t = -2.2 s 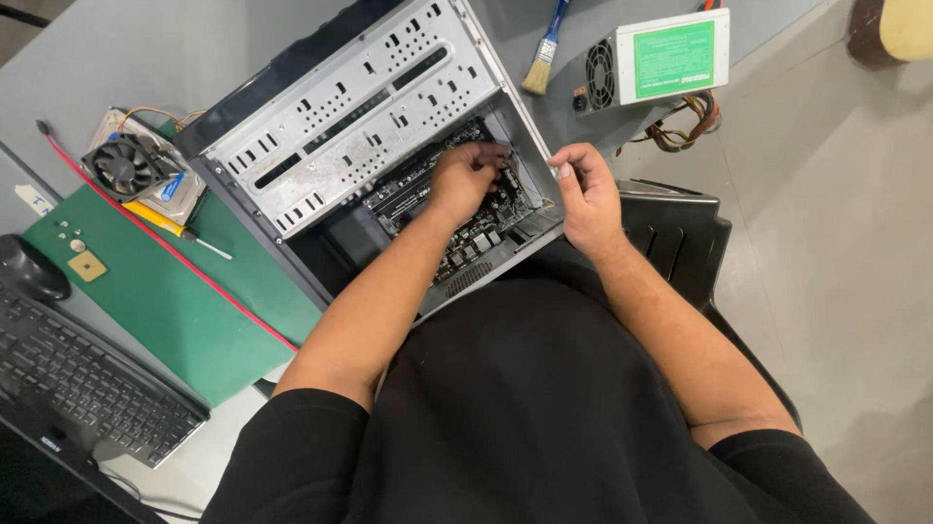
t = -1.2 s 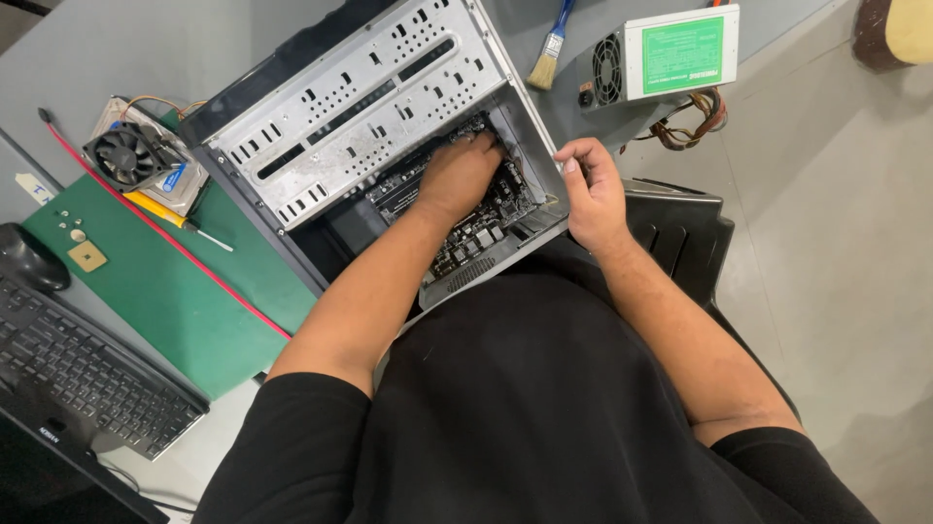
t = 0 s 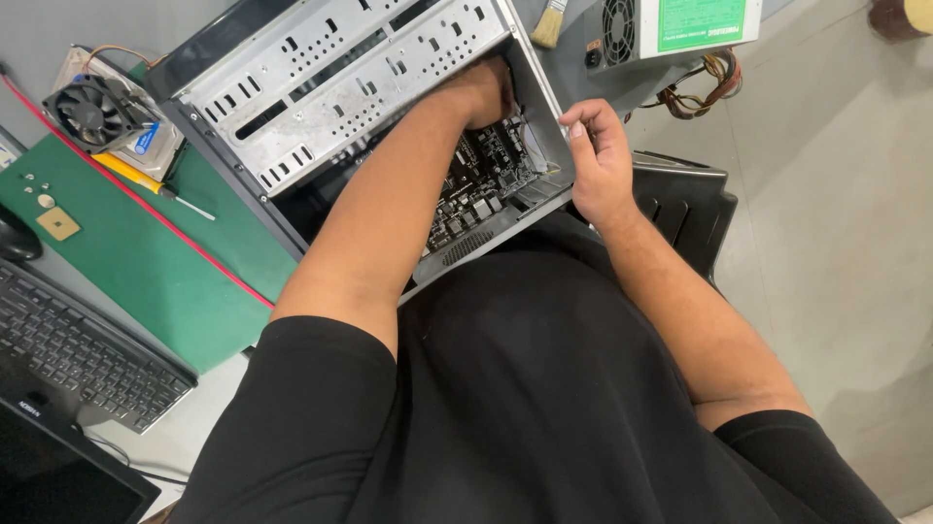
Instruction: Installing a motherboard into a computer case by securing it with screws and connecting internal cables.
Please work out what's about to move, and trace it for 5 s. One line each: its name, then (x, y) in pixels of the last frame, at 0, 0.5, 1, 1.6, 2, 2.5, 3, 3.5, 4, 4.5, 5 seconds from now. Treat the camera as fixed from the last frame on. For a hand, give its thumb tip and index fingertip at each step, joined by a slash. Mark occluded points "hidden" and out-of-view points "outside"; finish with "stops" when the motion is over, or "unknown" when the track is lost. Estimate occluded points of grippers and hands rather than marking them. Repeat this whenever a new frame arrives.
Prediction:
left hand: (503, 109)/(508, 110) (500, 139)/(509, 127) (490, 148)/(495, 150) (502, 112)/(510, 121) (505, 114)/(506, 111) (511, 115)/(516, 113) (510, 112)/(520, 113) (510, 114)/(517, 117) (510, 122)/(515, 119) (497, 117)/(497, 121) (515, 124)/(518, 124)

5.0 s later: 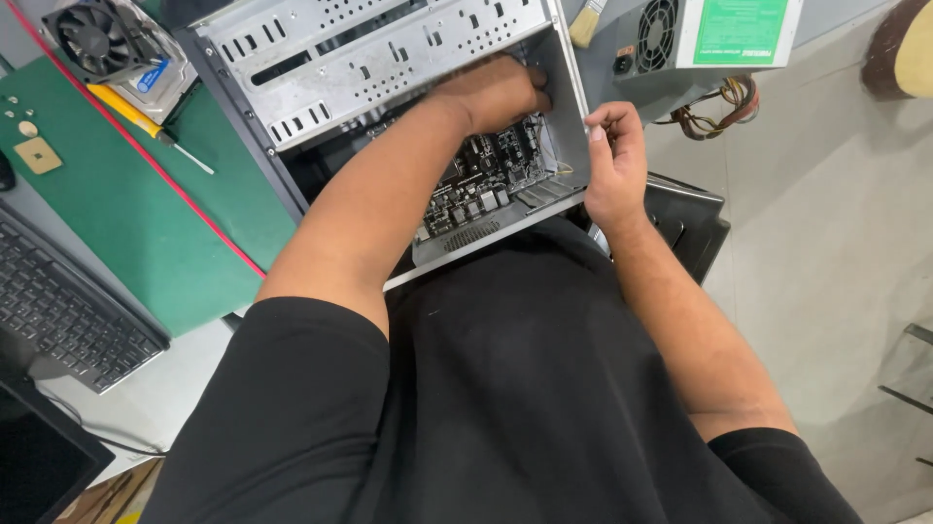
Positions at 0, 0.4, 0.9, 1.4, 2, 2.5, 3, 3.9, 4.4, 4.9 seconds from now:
open metal computer case: (385, 102) (388, 103) (388, 101) (388, 102) (388, 102) (388, 100) (386, 98) (385, 97) (385, 95) (400, 79)
thin internal wires with connector: (542, 116) (537, 133) (537, 141) (539, 144) (538, 148) (537, 146) (545, 133) (547, 113) (534, 120) (543, 104)
left hand: (541, 114)/(543, 115) (523, 140)/(522, 140) (538, 144)/(527, 137) (542, 152)/(532, 142) (538, 157)/(522, 126) (540, 153)/(529, 126) (530, 120)/(536, 131) (529, 138)/(528, 135) (532, 118)/(528, 120) (533, 103)/(533, 110)
right hand: (599, 129)/(590, 124) (598, 129)/(590, 124) (598, 130)/(590, 123) (597, 131)/(589, 124) (593, 133)/(592, 126) (591, 132)/(592, 125) (591, 127)/(592, 122) (583, 133)/(591, 122) (587, 128)/(595, 116) (586, 114)/(597, 104)

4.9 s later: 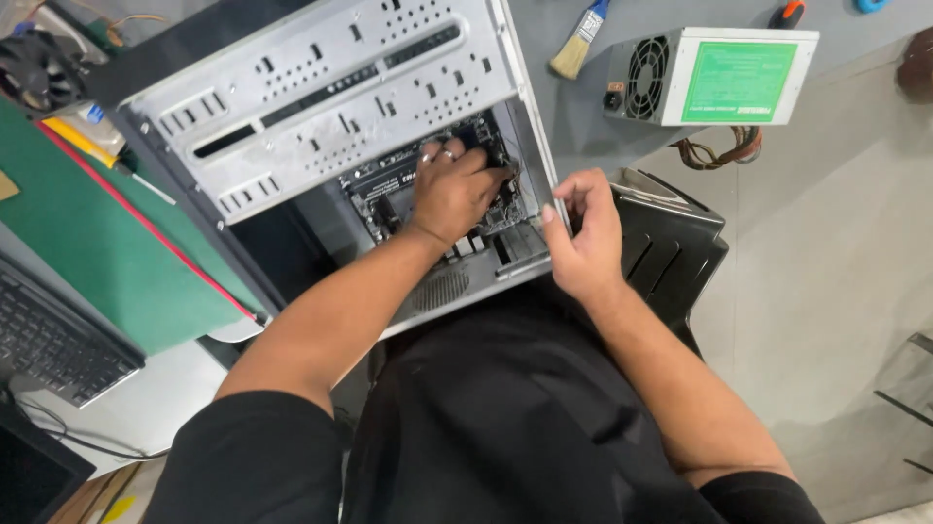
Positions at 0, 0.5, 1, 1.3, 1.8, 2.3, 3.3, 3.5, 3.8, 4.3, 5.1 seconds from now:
left hand: (502, 172)/(503, 176) (501, 167)/(501, 171) (499, 160)/(507, 163) (497, 166)/(508, 165) (498, 164)/(505, 166) (498, 162)/(499, 164) (489, 179)/(485, 166) (503, 184)/(501, 168) (503, 177)/(496, 170) (502, 166)/(488, 173) (497, 185)/(492, 184)

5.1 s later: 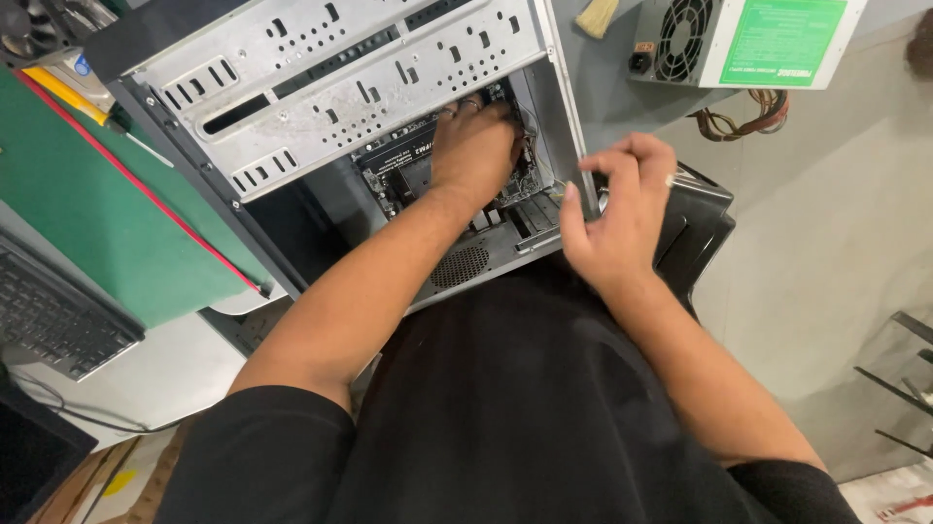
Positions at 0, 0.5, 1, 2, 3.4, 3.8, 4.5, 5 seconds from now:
open metal computer case: (356, 140) (374, 128) (391, 126) (384, 124) (414, 116) stops
thin internal wires with connector: (523, 140) (532, 143) (536, 145) (540, 124) (518, 19) (517, 15) stops
left hand: (518, 156)/(511, 155) (504, 145)/(526, 132) (520, 148)/(530, 146) (469, 125)/(474, 84) (464, 39)/(473, 21) (493, 37)/(504, 2) (490, 30)/(499, 17) (502, 55)/(508, 36)
right hand: (569, 185)/(584, 173) (532, 162)/(525, 148) (532, 161)/(536, 153) (532, 142)/(528, 137) (519, 33)/(516, 18) (520, 33)/(515, 21) (513, 34)/(503, 20) (509, 14)/(505, 19)

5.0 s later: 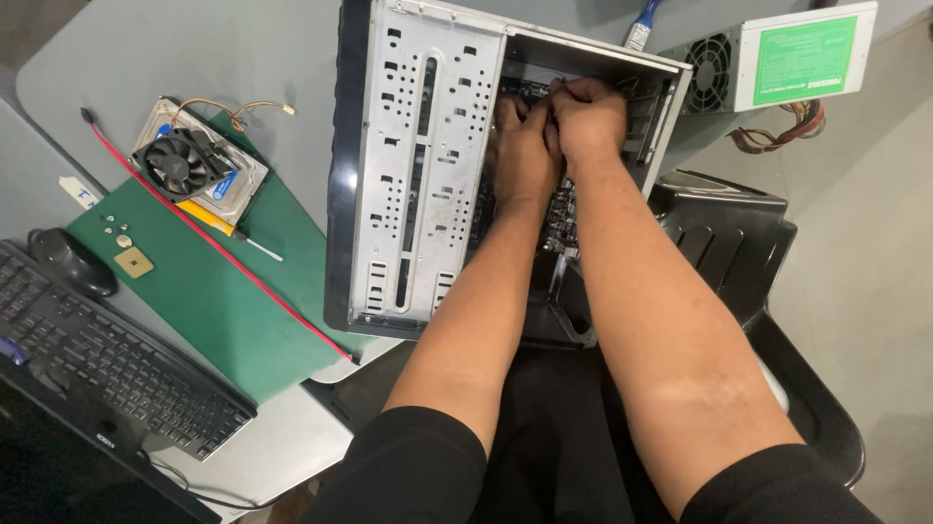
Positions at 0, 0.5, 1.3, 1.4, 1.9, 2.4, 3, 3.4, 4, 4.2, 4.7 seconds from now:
left hand: (556, 119)/(557, 104) (545, 143)/(547, 97) (542, 154)/(549, 102) (541, 153)/(547, 98) (535, 147)/(545, 99) (541, 143)/(540, 92) (538, 136)/(542, 98) (536, 92)/(524, 93) (522, 122)/(536, 92) (529, 118)/(536, 103) (535, 106)/(537, 78)

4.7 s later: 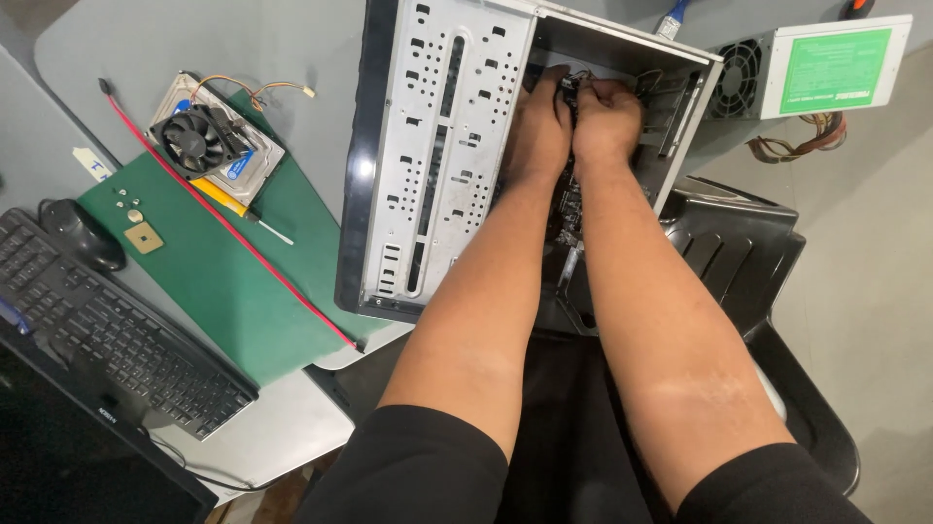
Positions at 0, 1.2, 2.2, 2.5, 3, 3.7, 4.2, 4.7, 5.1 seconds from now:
left hand: (560, 94)/(563, 66) (554, 94)/(567, 69) (549, 107)/(556, 84) (545, 106)/(561, 91) (544, 105)/(557, 81) (545, 108)/(560, 85) (546, 107)/(564, 81) (545, 106)/(559, 80) (545, 107)/(571, 80)

